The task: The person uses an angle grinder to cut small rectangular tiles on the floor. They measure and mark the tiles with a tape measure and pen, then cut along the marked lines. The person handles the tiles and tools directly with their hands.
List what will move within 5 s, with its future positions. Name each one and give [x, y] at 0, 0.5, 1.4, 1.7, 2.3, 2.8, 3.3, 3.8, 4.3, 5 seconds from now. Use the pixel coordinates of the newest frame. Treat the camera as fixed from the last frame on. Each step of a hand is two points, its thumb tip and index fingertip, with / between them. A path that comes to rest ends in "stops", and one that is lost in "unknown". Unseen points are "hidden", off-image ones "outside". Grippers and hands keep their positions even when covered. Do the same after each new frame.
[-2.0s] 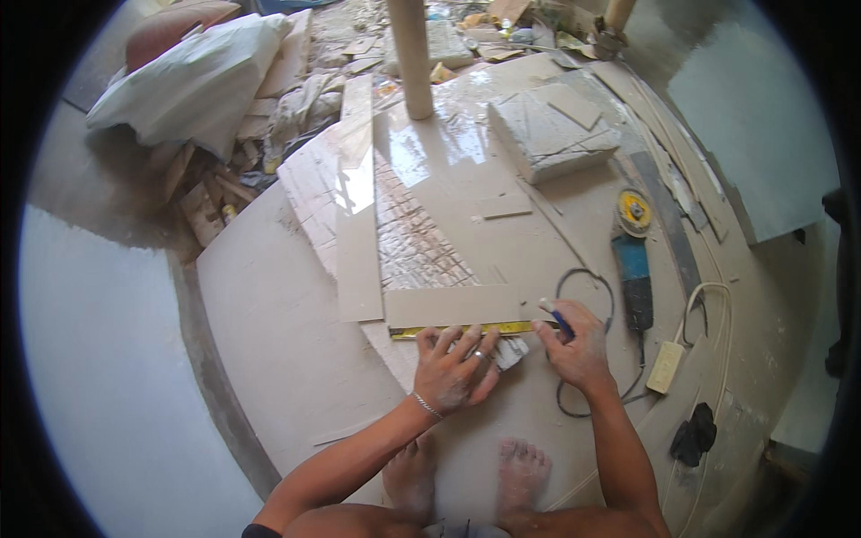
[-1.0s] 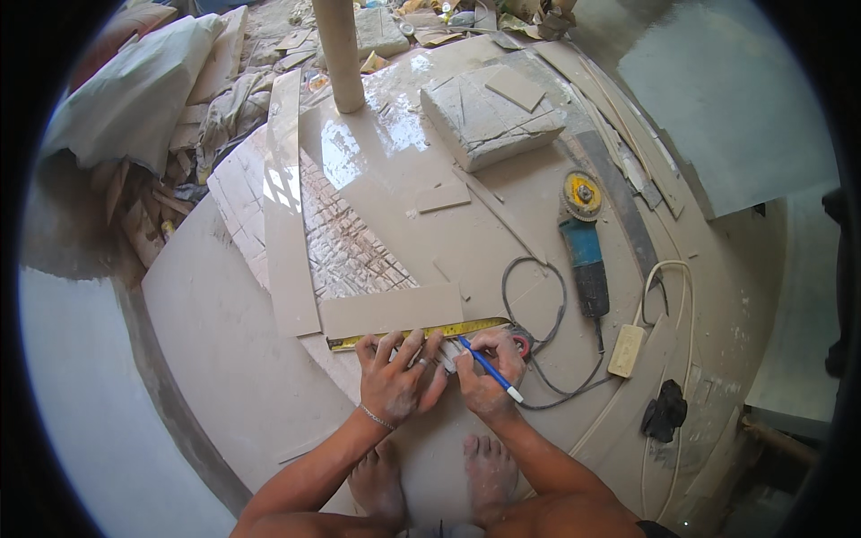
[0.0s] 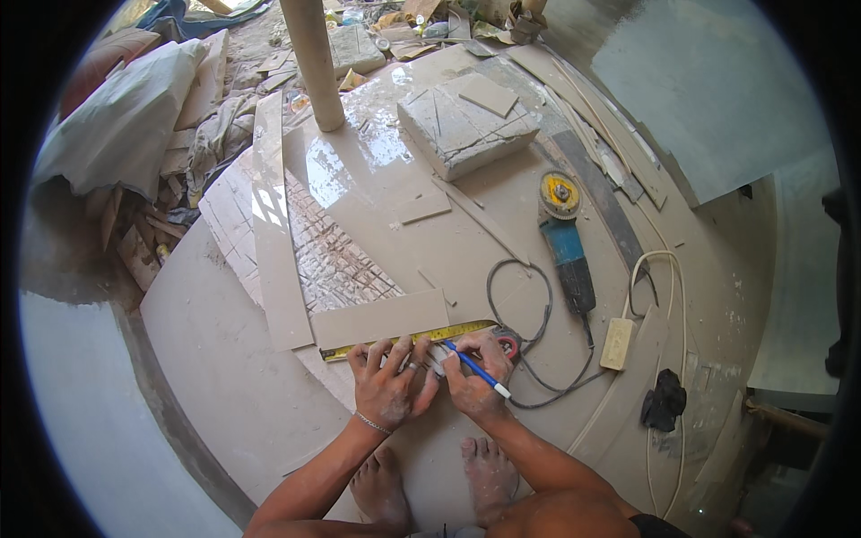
tape measure with yellow blade: [506, 344] [506, 345] [505, 347] [511, 337] [522, 371] [563, 421] [557, 448] [564, 456] [565, 466] [565, 466]
blue marker pen: [476, 369] [475, 371] [514, 321] [515, 326] [543, 347] [578, 409] [558, 449] [563, 454] [563, 411] [547, 409]
right hand: [453, 353]/[461, 347] [450, 354]/[461, 347] [507, 347]/[518, 321] [500, 351]/[517, 318] [539, 380]/[507, 356] [558, 430]/[547, 410] [540, 447]/[546, 444] [551, 449]/[583, 444] [547, 422]/[555, 409] [538, 410]/[544, 415]

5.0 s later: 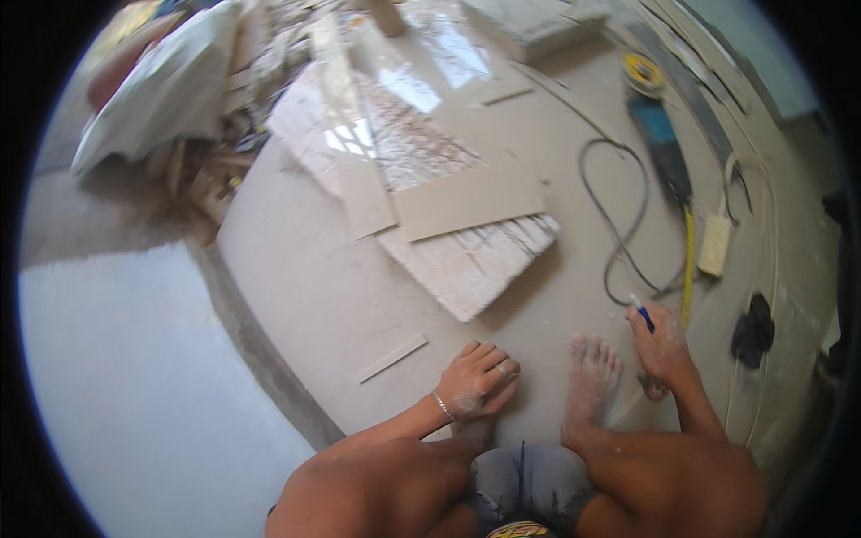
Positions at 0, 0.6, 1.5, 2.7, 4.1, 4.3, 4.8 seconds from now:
blue marker pen: [643, 313] [639, 311] [536, 164] [522, 283] [519, 280] stops
long beige tile strip: [350, 134] [350, 134] [326, 155] [462, 203] stops
left hand: [504, 378]/[506, 369] [398, 325]/[391, 309] [349, 187]/[331, 194] [489, 306]/[466, 298] [464, 209]/[443, 163] [464, 208]/[441, 163] [460, 209]/[428, 165]
right hand: [634, 313]/[640, 321] [623, 309]/[632, 319] [519, 173]/[532, 182] [505, 275]/[514, 267] stops

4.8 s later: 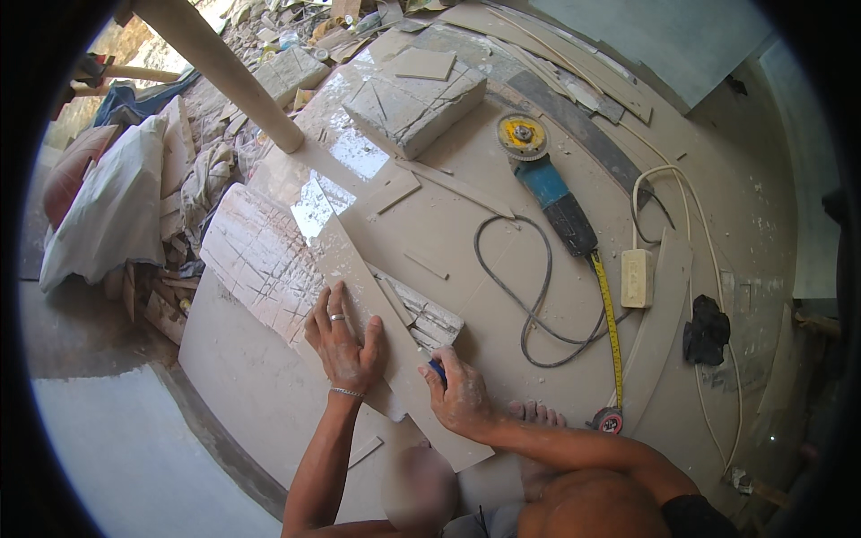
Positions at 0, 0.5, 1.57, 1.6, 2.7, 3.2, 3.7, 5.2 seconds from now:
blue marker pen: [437, 370] [437, 367] [448, 313] [449, 314] [434, 312] [405, 275] [414, 284] [434, 317]
right hand: [424, 369]/[434, 359] [423, 370]/[434, 358] [427, 317]/[435, 311] [428, 319]/[435, 312] [416, 319]/[421, 308] [392, 283]/[394, 277] [397, 290]/[401, 284] [416, 328]/[423, 319]

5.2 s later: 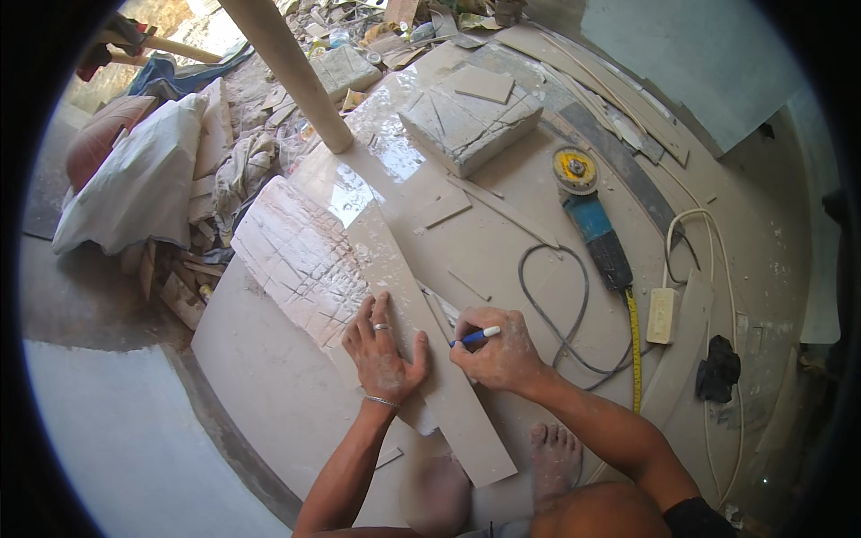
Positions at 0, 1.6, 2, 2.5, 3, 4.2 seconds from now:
blue marker pen: [476, 336] [470, 406] [407, 386] [563, 353] [643, 398] [552, 400]
long beige tile strip: [406, 323] [402, 311] [353, 314] [268, 258] [260, 249] [292, 265]
left hand: [419, 336]/[382, 294] [400, 336]/[367, 305] [357, 344]/[350, 339] [258, 252]/[255, 251] [269, 257]/[266, 255] [457, 463]/[453, 456]
right hand: [457, 345]/[464, 337] [448, 442]/[483, 393] [385, 424]/[420, 373] [543, 353]/[560, 346] [628, 399]/[632, 401] [534, 406]/[540, 401]

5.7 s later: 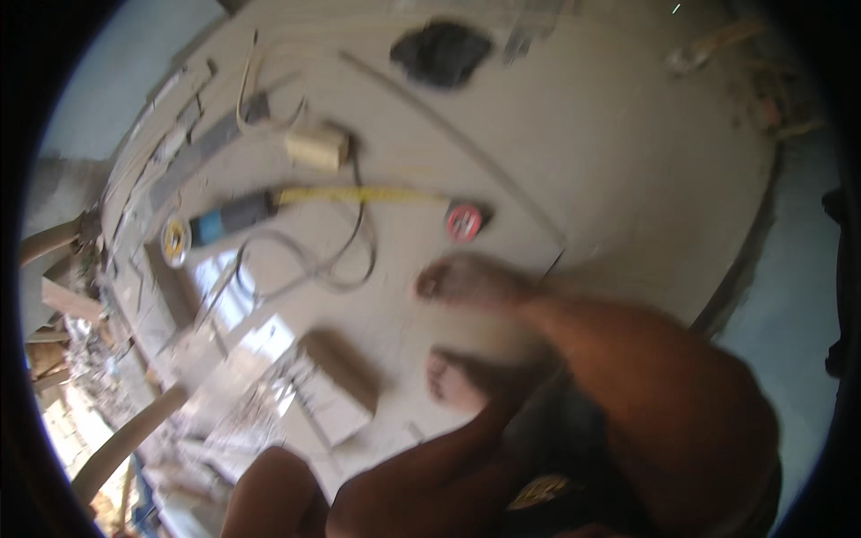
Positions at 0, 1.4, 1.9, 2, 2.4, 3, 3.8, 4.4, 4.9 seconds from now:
teal angle grinder with yellow disc: [213, 226] [213, 226] [213, 226] [213, 226] [213, 226] [213, 226] [213, 220] [145, 417] [183, 440]
blue marker pen: hidden [471, 188] [242, 235] [246, 233] [266, 240] [378, 132] hidden hidden [436, 189]
small white pen cap: hidden [426, 203] [330, 269] [333, 266] [338, 269] hidden hidden hidden hidden
left hand: [441, 350]/[431, 347] [412, 239]/[379, 180] [337, 290]/[328, 272] [338, 285]/[329, 267] [341, 286]/[334, 262] [337, 260]/[274, 242] [277, 267]/[270, 279] [291, 291]/[271, 291] [270, 343]/[239, 363]
right hand: [440, 305]/[430, 293] [458, 207]/[440, 184] [278, 233]/[324, 216] [258, 79]/[368, 147] [280, 81]/[378, 165] [396, 127]/[418, 129] [271, 188]/[272, 153] [229, 374]/[198, 331] [226, 437]/[212, 389]

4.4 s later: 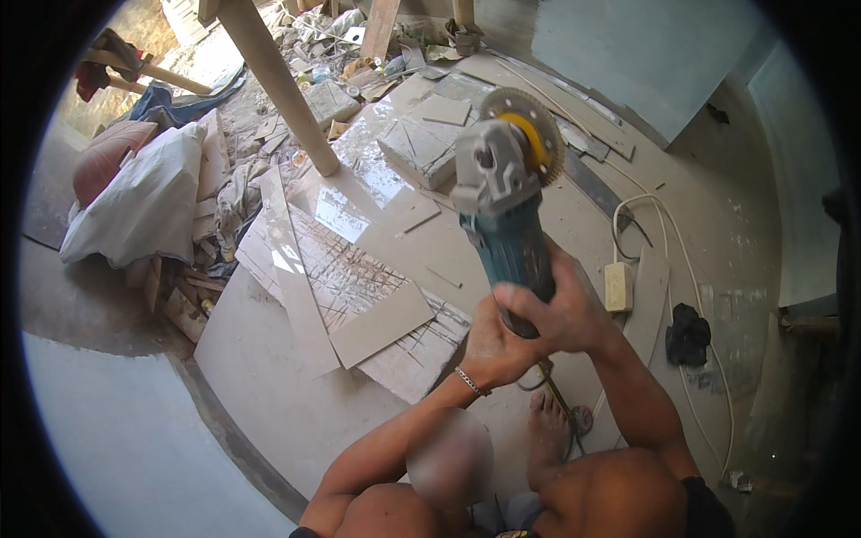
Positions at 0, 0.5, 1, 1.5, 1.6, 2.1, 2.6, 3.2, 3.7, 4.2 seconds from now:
teal angle grinder with yellow disc: [509, 222] [413, 237] [378, 218] [414, 238] [428, 244] [448, 290] [417, 280] [448, 282] [455, 270] [398, 277]
tape measure with yellow blade: [580, 420] [573, 422] [566, 424] [672, 434] [671, 434] [667, 431] stops
short rectangular beige tile: [382, 324] [382, 324] [382, 324] [382, 324] [382, 324] [382, 324] [382, 324] [382, 324] [392, 308] [385, 314]
left hand: [558, 330]/[540, 305] [493, 312]/[456, 278] [446, 306]/[428, 271] [476, 325]/[460, 292] [493, 327]/[469, 299] [523, 352]/[483, 312] [511, 351]/[469, 314] [497, 389]/[480, 335] [405, 328]/[380, 294] [392, 324]/[369, 290]
right hand: [501, 296]/[506, 243] [414, 289]/[432, 254] [577, 462]/[596, 439] [646, 428]/[669, 416] [651, 393]/[677, 377] [458, 311]/[468, 292] [419, 331]/[452, 301] [465, 349]/[463, 321] [466, 329]/[476, 299] [417, 334]/[433, 302]

